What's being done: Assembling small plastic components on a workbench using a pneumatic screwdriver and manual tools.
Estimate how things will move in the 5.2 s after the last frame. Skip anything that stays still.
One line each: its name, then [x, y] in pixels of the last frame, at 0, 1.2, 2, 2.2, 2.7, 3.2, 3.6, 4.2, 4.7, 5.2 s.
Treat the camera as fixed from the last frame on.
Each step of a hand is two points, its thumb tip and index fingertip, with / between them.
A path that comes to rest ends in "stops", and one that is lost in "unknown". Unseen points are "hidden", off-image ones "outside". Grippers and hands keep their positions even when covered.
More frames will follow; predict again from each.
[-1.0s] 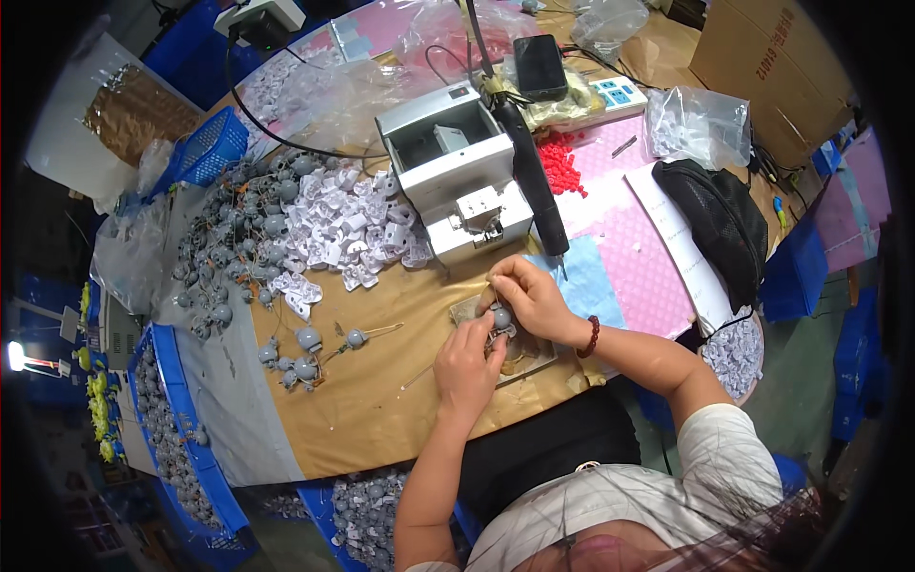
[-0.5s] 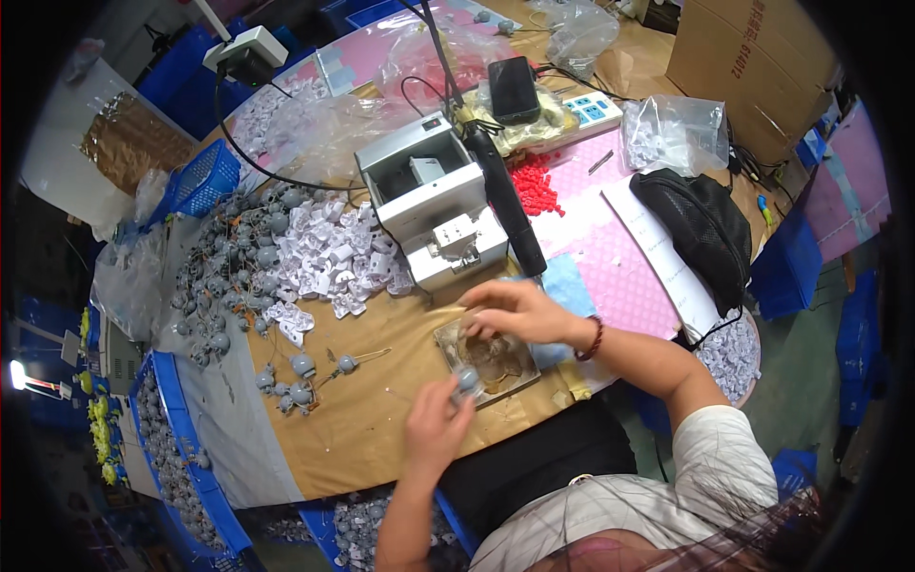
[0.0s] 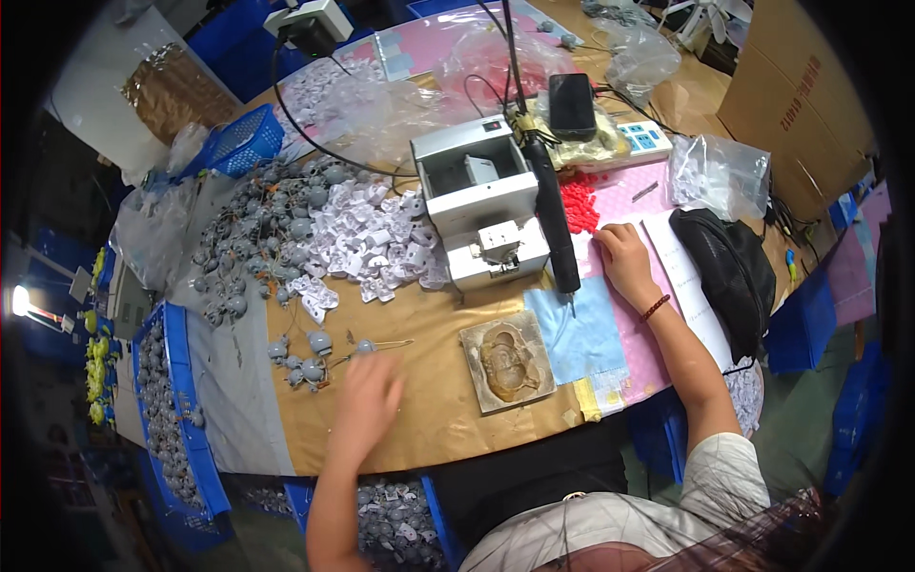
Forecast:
gray plastic ball with string: [365, 347] hidden [302, 322] [340, 323] [464, 399] [483, 396] [511, 375] [551, 342] [544, 332] [527, 333]
left hand: [398, 378]/[393, 354] [387, 373]/[372, 350] [324, 323]/[300, 315] [364, 316]/[335, 306] [485, 395]/[474, 377] [498, 396]/[493, 386] [501, 390]/[497, 359] stops
right hand: [601, 246]/[598, 238] [515, 368]/[510, 360] [497, 353]/[484, 338] [464, 347]/[448, 311] [520, 368]/[513, 360] [522, 376]/[504, 360] [527, 378]/[508, 362] [547, 354]/[540, 338] [532, 342]/[530, 332] [530, 353]/[518, 333]

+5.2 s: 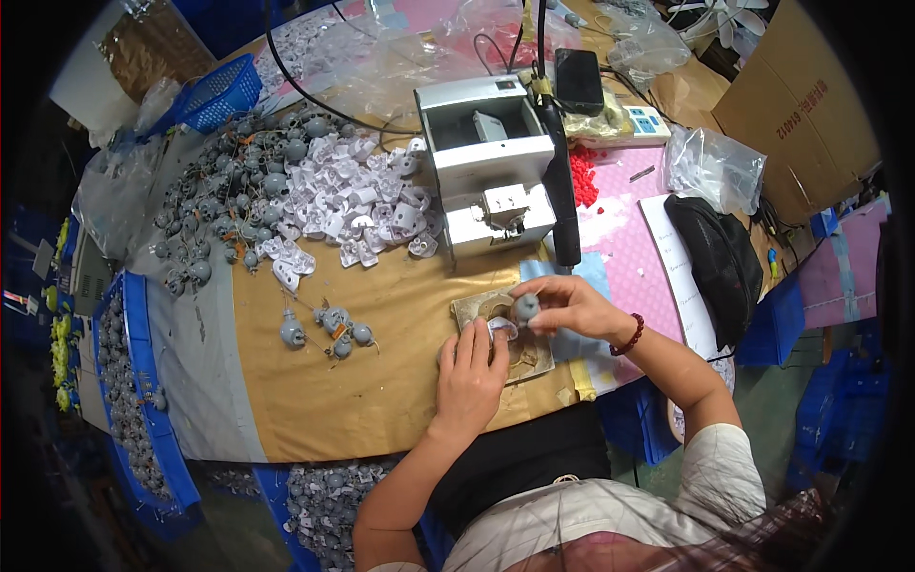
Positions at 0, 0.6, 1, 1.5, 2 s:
gray plastic ball with string: [526, 306] [501, 314] stops
black powered screwdriver: [559, 189] [559, 189] [559, 189] [557, 185] [570, 104]
left hand: [495, 362]/[496, 337] [495, 348]/[488, 337] [500, 341]/[490, 320] [499, 336]/[495, 313] [499, 337]/[492, 312]
right hand: [528, 327]/[514, 305] [502, 333]/[510, 295] [502, 329]/[495, 284] [542, 194]/[558, 162] [505, 143]/[524, 111]

